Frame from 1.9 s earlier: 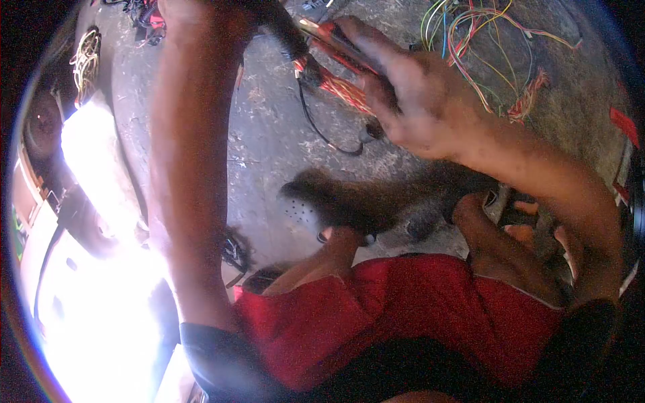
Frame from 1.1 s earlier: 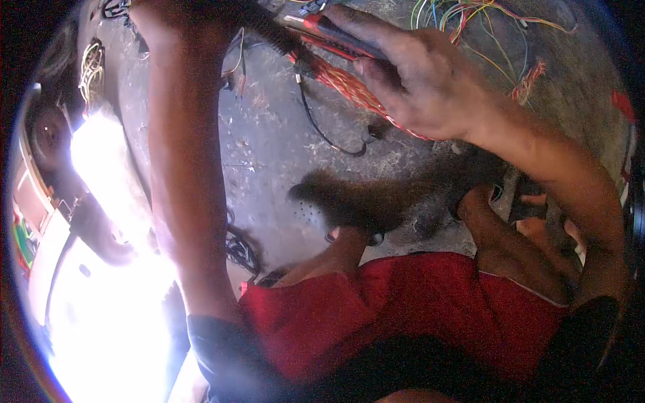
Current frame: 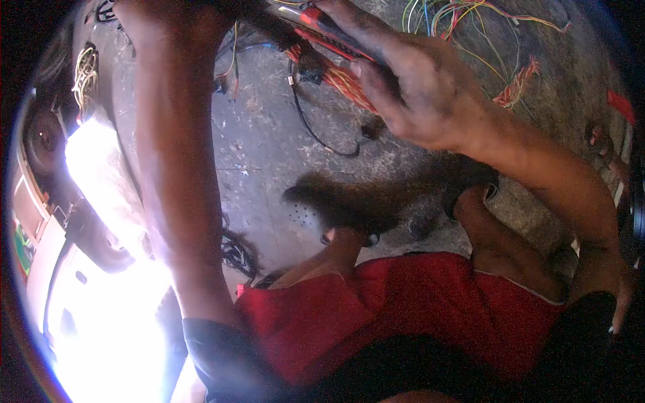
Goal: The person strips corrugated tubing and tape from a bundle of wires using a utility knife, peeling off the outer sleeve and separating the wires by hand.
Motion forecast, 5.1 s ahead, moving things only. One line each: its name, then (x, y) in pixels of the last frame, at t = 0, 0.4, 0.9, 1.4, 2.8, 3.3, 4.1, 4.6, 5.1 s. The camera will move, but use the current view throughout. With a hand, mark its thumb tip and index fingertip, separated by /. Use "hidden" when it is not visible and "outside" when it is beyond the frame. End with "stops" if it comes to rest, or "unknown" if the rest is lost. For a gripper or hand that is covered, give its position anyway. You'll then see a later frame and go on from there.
red and black utility knife: (341, 36) (375, 96) (347, 39) (374, 81) (318, 6) (323, 16) (341, 36) (344, 46) (351, 39)
wire bundle in black corrugated tubing: (288, 42) (289, 41) (290, 39) (288, 26) (294, 63) (300, 65) (292, 61) (301, 68) (307, 67)
right hand: (341, 72)/outside (394, 110)/(362, 72) (368, 61)/(338, 7) (396, 110)/(370, 64) (302, 29)/(293, 7) (307, 8)/outside (293, 23)/outside (292, 33)/(299, 17) (309, 28)/(331, 21)

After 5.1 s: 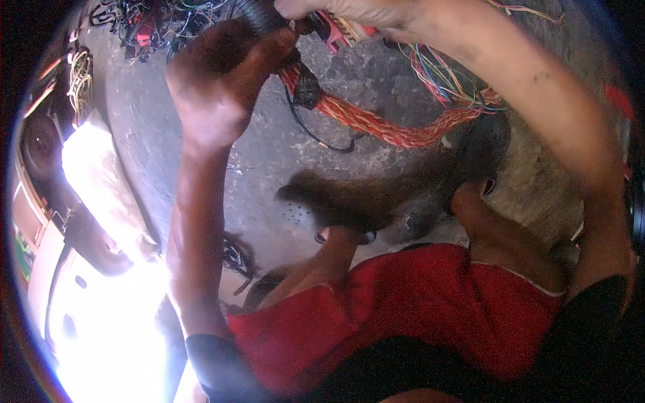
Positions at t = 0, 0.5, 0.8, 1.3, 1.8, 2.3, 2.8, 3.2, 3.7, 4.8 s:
red and black utility knife: (333, 26) (380, 37) (356, 49) (350, 53) (324, 56) (374, 76) outside outside outside outside
wire bundle in black corrugated tubing: (288, 58) (275, 62) (279, 60) (282, 59) (267, 58) (273, 8) (288, 8) (290, 8) (307, 37) (291, 50)
left hand: (285, 39)/(273, 46) (252, 28)/(249, 26) (259, 25)/(256, 25) (254, 31)/(260, 17) outside outside outside outside (337, 40)/(290, 17) (303, 40)/(283, 39)
right hand: (288, 17)/(311, 9) (373, 52)/(369, 42) (356, 66)/(353, 46) (348, 69)/(345, 44) (318, 81)/(321, 61) (379, 84)/(375, 45) (330, 18)/outside (298, 7)/outside (287, 5)/outside (304, 9)/outside

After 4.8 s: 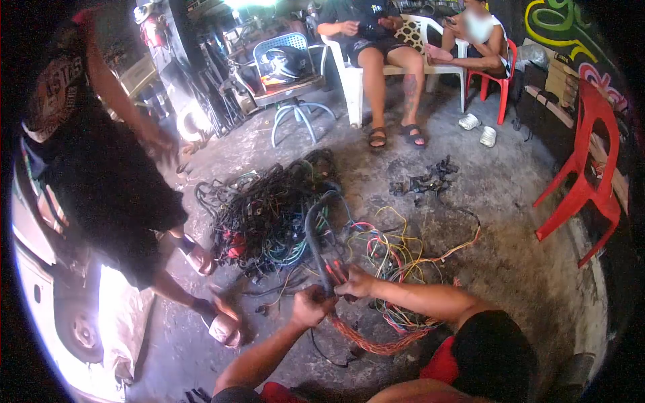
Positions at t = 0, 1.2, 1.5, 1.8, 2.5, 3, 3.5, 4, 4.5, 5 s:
red and black utility knife: (339, 275) (336, 274) (336, 270) (333, 263) (324, 274) (319, 269) (322, 265) (372, 277) (369, 302) (381, 299)
wire bundle in black corrugated tubing: (330, 300) (324, 300) (325, 300) (325, 292) (319, 295) (315, 290) (315, 294) (325, 291) (352, 286) (360, 285)
left hand: (334, 298)/(327, 296) (328, 299)/(317, 280) (325, 298)/(321, 281) (330, 290)/(322, 273) (318, 290)/(315, 281) (320, 290)/(315, 280) (320, 292)/(318, 287) (330, 276)/(329, 278) (364, 261)/(358, 270) (369, 256)/(366, 267)
right hand: (336, 288)/(334, 280) (331, 288)/(329, 282) (330, 285)/(327, 280) (326, 280)/(324, 271) (326, 287)/(316, 275) (321, 280)/(320, 269) (321, 282)/(325, 276) (366, 279)/(362, 275) (375, 309)/(371, 297) (385, 305)/(381, 293)

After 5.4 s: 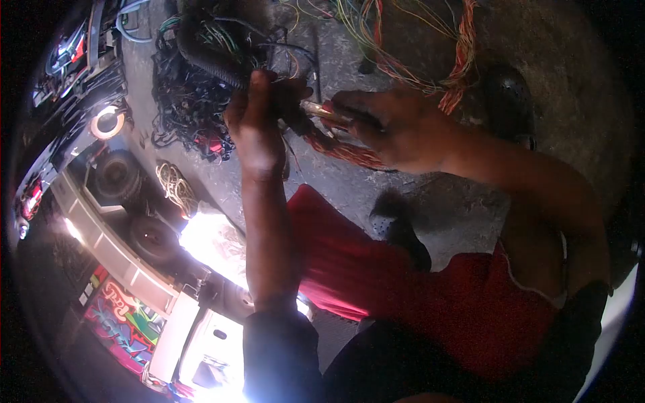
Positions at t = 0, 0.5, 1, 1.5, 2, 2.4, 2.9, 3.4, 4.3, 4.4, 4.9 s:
red and black utility knife: (343, 116) (351, 118) (360, 105) (342, 99) (354, 125) (380, 111) (381, 91) (385, 94) (390, 73) stops
wire bundle in black corrugated tubing: (296, 119) (306, 113) (315, 97) (287, 104) (298, 109) (278, 103) (281, 110) (298, 112) (293, 98) (296, 97) (300, 94)
left hand: (254, 72)/(289, 76) (287, 53)/(295, 61) (249, 26)/(261, 55) (211, 59)/(220, 84) (218, 65)/(232, 84) (223, 50)/(236, 57) (245, 58)/(259, 71) (286, 56)/(294, 72) (300, 65)/(279, 58) (303, 66)/(280, 60) (301, 75)/(280, 60)
right hand: (352, 126)/(332, 105) (348, 130)/(331, 106) (359, 110)/(338, 89) (352, 109)/(320, 73) (343, 137)/(324, 113) (386, 128)/(369, 108) (385, 105)/(380, 80) (386, 104)/(385, 83) (390, 86)/(388, 65) stops

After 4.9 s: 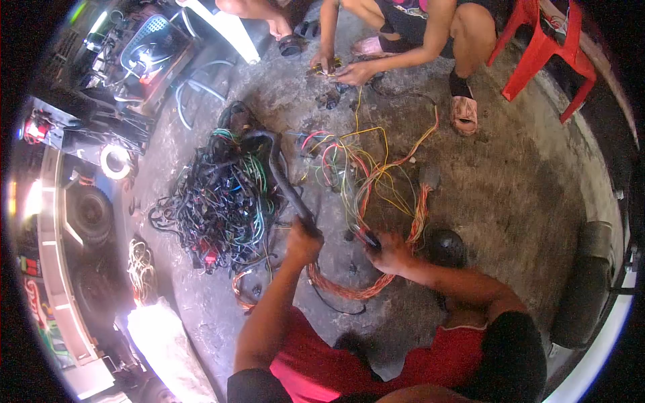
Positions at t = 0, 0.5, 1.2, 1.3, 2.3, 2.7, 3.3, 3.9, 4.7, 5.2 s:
red and black utility knife: (369, 238) (368, 240) (379, 228) (380, 229) (367, 244) (376, 240) (367, 245) (404, 225) (286, 148) (289, 161)
wire bundle in black corrugated tubing: (311, 242) (313, 242) (313, 244) (314, 239) (348, 238) (339, 237) (341, 240) (309, 266) (284, 280) (337, 258)
left hand: (316, 230)/(306, 216) (317, 239)/(299, 214) (317, 240)/(295, 218) (319, 235)/(296, 215) (352, 242)/(350, 229) (346, 243)/(344, 234) (345, 241)/(343, 235) (277, 190)/(279, 196) (296, 286)/(299, 296) (334, 261)/(332, 264)
right hand: (367, 244)/(368, 233) (367, 246)/(367, 233) (365, 244)/(369, 243) (364, 248)/(366, 246) (353, 262)/(348, 252) (358, 255)/(364, 237) (356, 265)/(362, 245) (391, 237)/(394, 227) (279, 159)/(285, 154) (282, 172)/(286, 168)

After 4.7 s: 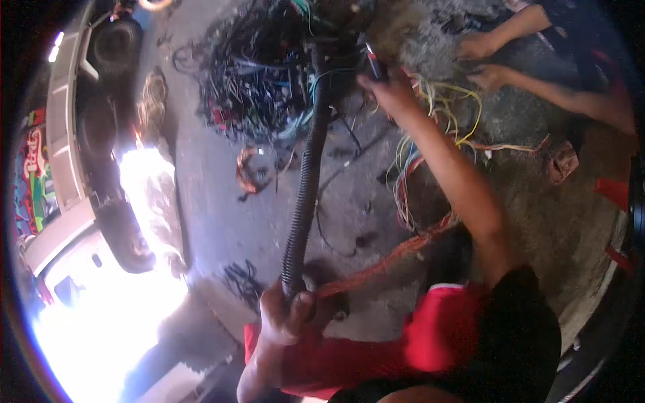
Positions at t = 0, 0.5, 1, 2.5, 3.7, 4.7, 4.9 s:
red and black utility knife: (375, 64) (367, 70) (405, 156) (399, 171) (398, 153) (397, 181) (395, 180)
wire bundle in black corrugated tubing: (295, 262) (361, 226) (372, 203) (367, 200) (349, 212) (373, 201) (370, 199)
left hand: (306, 283)/(303, 283) (356, 237)/(352, 229) (381, 211)/(367, 187) (379, 196)/(373, 191) (359, 211)/(350, 204) (363, 196)/(368, 203) (358, 192)/(363, 200)
right hand: (358, 75)/(369, 69) (351, 79)/(358, 75) (385, 157)/(385, 152) (407, 160)/(401, 157) (399, 157)/(392, 138) (380, 193)/(382, 197) (380, 189)/(378, 194)

